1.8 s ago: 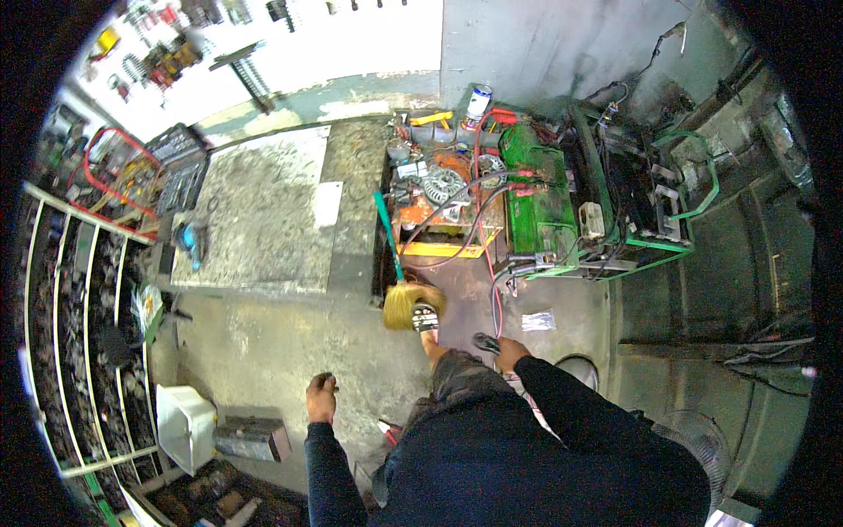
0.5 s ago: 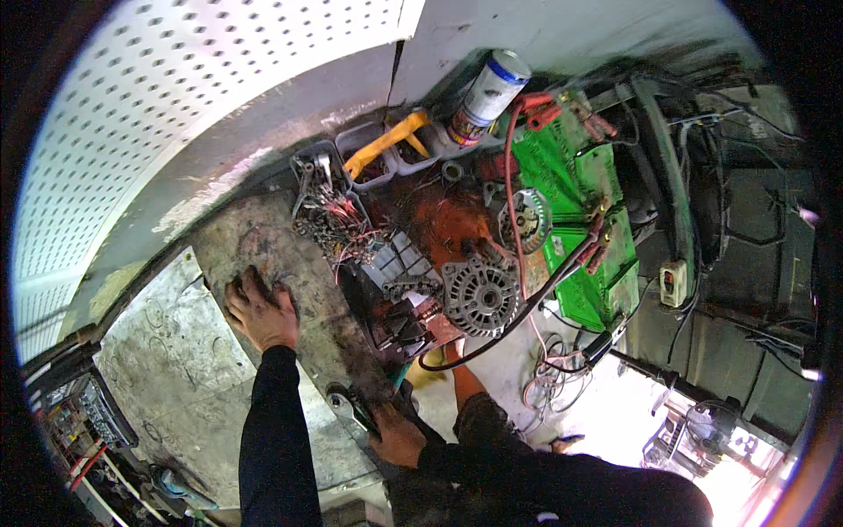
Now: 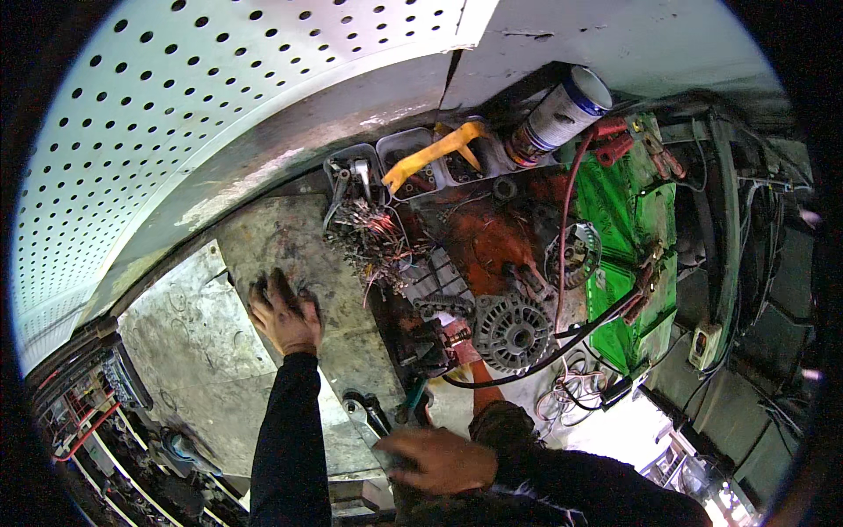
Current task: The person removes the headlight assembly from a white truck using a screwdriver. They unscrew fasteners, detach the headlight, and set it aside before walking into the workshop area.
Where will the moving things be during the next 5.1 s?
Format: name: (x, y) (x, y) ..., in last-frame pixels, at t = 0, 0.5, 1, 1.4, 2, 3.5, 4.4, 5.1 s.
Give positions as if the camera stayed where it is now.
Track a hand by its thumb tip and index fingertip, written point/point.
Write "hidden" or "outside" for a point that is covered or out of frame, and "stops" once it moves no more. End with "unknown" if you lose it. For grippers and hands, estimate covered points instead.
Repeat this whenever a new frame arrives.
long yellow plastic tool: (428, 154) (428, 154) (432, 151) (472, 214) (497, 198) stops
blue and white spray can: (558, 116) (558, 116) (558, 116) (558, 116) (562, 116) (398, 141) stops
left hand: (304, 292)/(270, 271) (302, 294)/(272, 271) (306, 285)/(274, 267) (310, 278)/(278, 260) (307, 285)/(276, 267) (320, 276)/(284, 260) stops
right hand: (395, 470)/(380, 438) (370, 295)/(363, 212) (425, 176)/(422, 148) (459, 218)/(458, 190) (567, 87)/(619, 71) (510, 154)/(519, 139) (554, 225)/(555, 216) (533, 157)/(541, 141)

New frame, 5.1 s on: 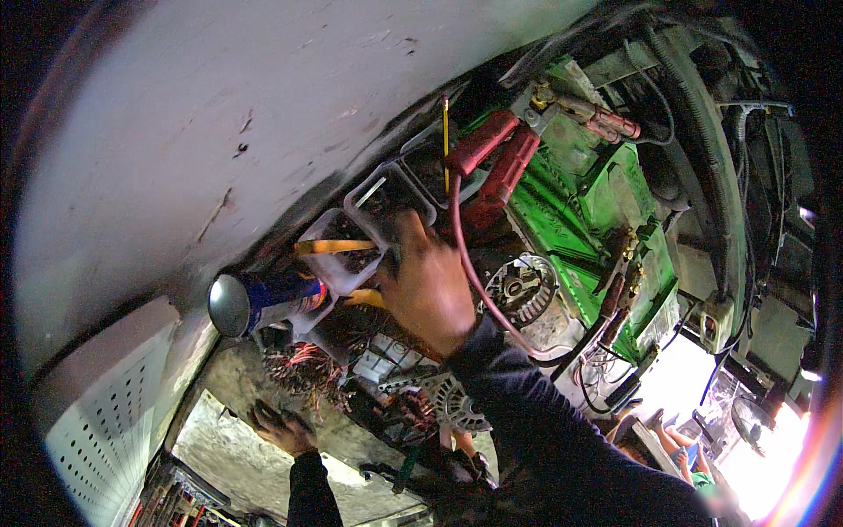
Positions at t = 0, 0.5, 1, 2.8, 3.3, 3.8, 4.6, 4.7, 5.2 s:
small clear plastic bag: hidden hidden hidden hidden hidden (354, 282) (355, 239) (355, 233) (357, 204)
right hand: (392, 261)/(396, 230) (372, 229)/(383, 228) (396, 284)/(395, 248) (372, 245)/(379, 229) (369, 246)/(379, 229) (356, 355)/(349, 292) (360, 265)/(366, 215) (357, 256)/(364, 209) (356, 219)/(361, 190)

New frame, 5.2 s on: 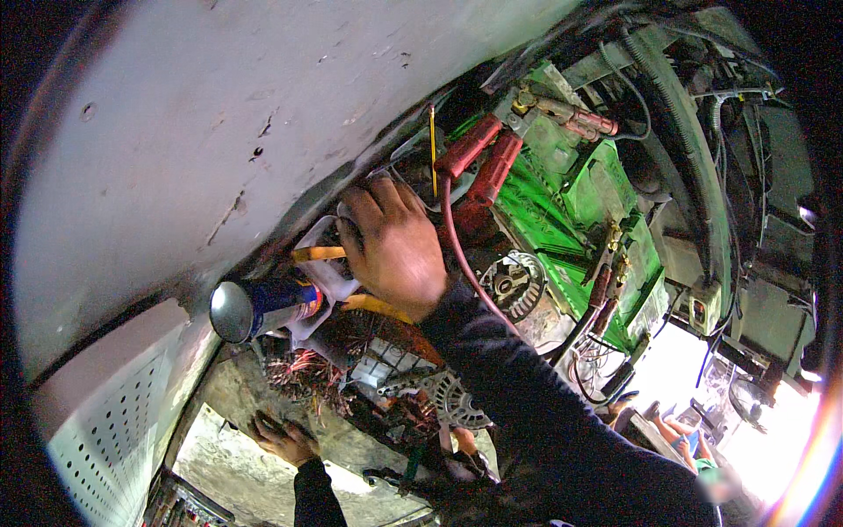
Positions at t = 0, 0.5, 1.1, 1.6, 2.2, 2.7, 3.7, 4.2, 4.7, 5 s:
blue and white spray can: (265, 307) (265, 307) (265, 307) (265, 307) (265, 307) (265, 307) (265, 307) (334, 305) (285, 299) (279, 310)
small clear plastic bag: (348, 213) (390, 223) (390, 223) (390, 223) (390, 223) (390, 223) (390, 223) hidden hidden hidden
right hand: (352, 226)/(355, 198) (461, 224)/(458, 207) (469, 175)/(458, 164) (415, 182)/(420, 168) (411, 191)/(417, 175) (453, 222)/(451, 197) (312, 371)/(310, 315) (267, 390)/(288, 312) (280, 347)/(315, 288) (293, 431)/(258, 382)

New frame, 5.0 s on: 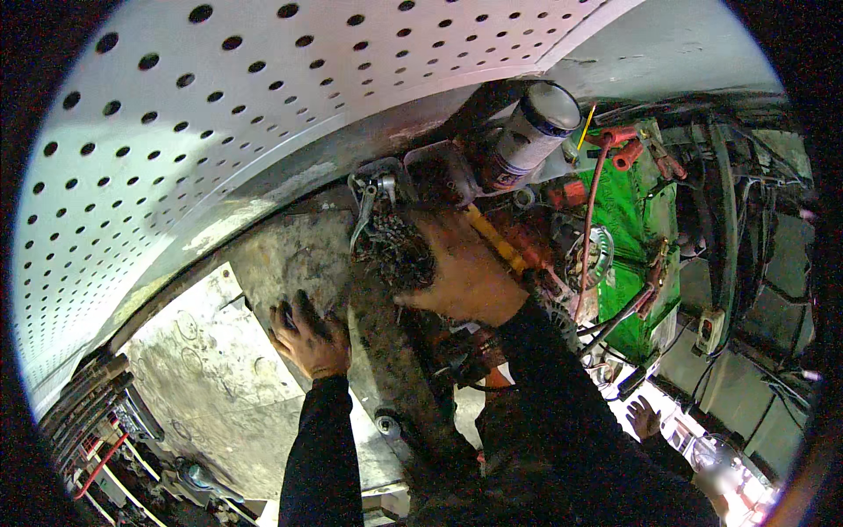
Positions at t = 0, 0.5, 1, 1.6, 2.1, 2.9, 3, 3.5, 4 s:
silver metal puller tool: (369, 200) (369, 200) (364, 201) (360, 199) (397, 216) (453, 233) (456, 223) (381, 209) (374, 214)
right hand: (405, 287)/(416, 204) (393, 305)/(378, 271) (378, 204)/(381, 174) (368, 206)/(378, 174) (396, 213)/(409, 176) (462, 244)/(477, 219) (464, 237)/(476, 211) (396, 198)/(405, 162) (396, 220)/(417, 159)

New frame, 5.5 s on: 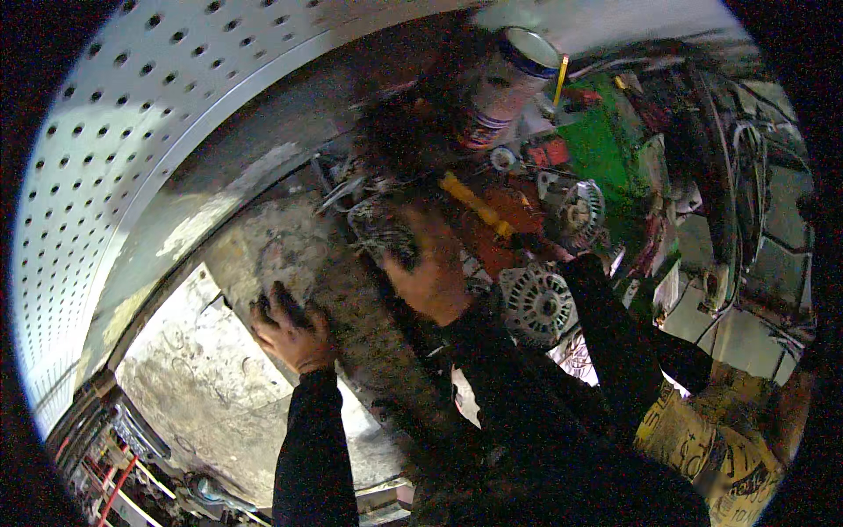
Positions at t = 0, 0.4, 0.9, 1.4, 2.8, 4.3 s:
plastic tub of copper wire scraps: (383, 227) (370, 234) (384, 261) (384, 261) hidden hidden
left hand: (309, 304)/(271, 285) (305, 309)/(270, 290) (311, 300)/(269, 287) (346, 429)/(318, 405) (463, 479)/(459, 479) outside
right hand: (383, 253)/(396, 206) (369, 246)/(391, 196) (401, 473)/(407, 445) outside/(511, 525) outside unknown

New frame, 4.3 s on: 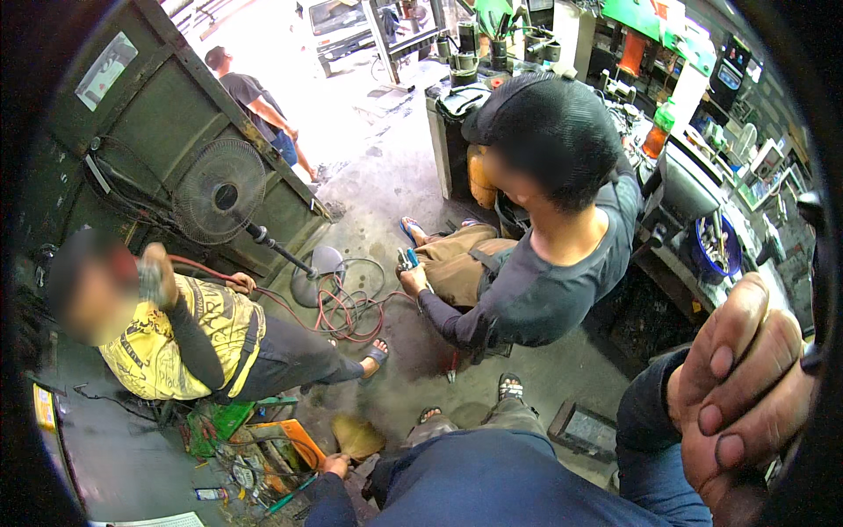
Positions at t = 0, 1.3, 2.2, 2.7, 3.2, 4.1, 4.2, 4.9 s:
left hand: (349, 452)/(348, 453) (399, 421)/(399, 421) (533, 406)/(528, 414) (573, 350)/(568, 359) (610, 345)/(602, 352) (618, 353)/(608, 357) (607, 375)/(600, 378) (423, 479)/(420, 478)
right hand: (713, 526)/(745, 496) (497, 440)/(498, 425) (745, 350)/(743, 346) (734, 337)/(733, 335) (743, 311)/(743, 310) (756, 264)/(752, 263) (748, 263)/(744, 261) (664, 345)/(655, 336)

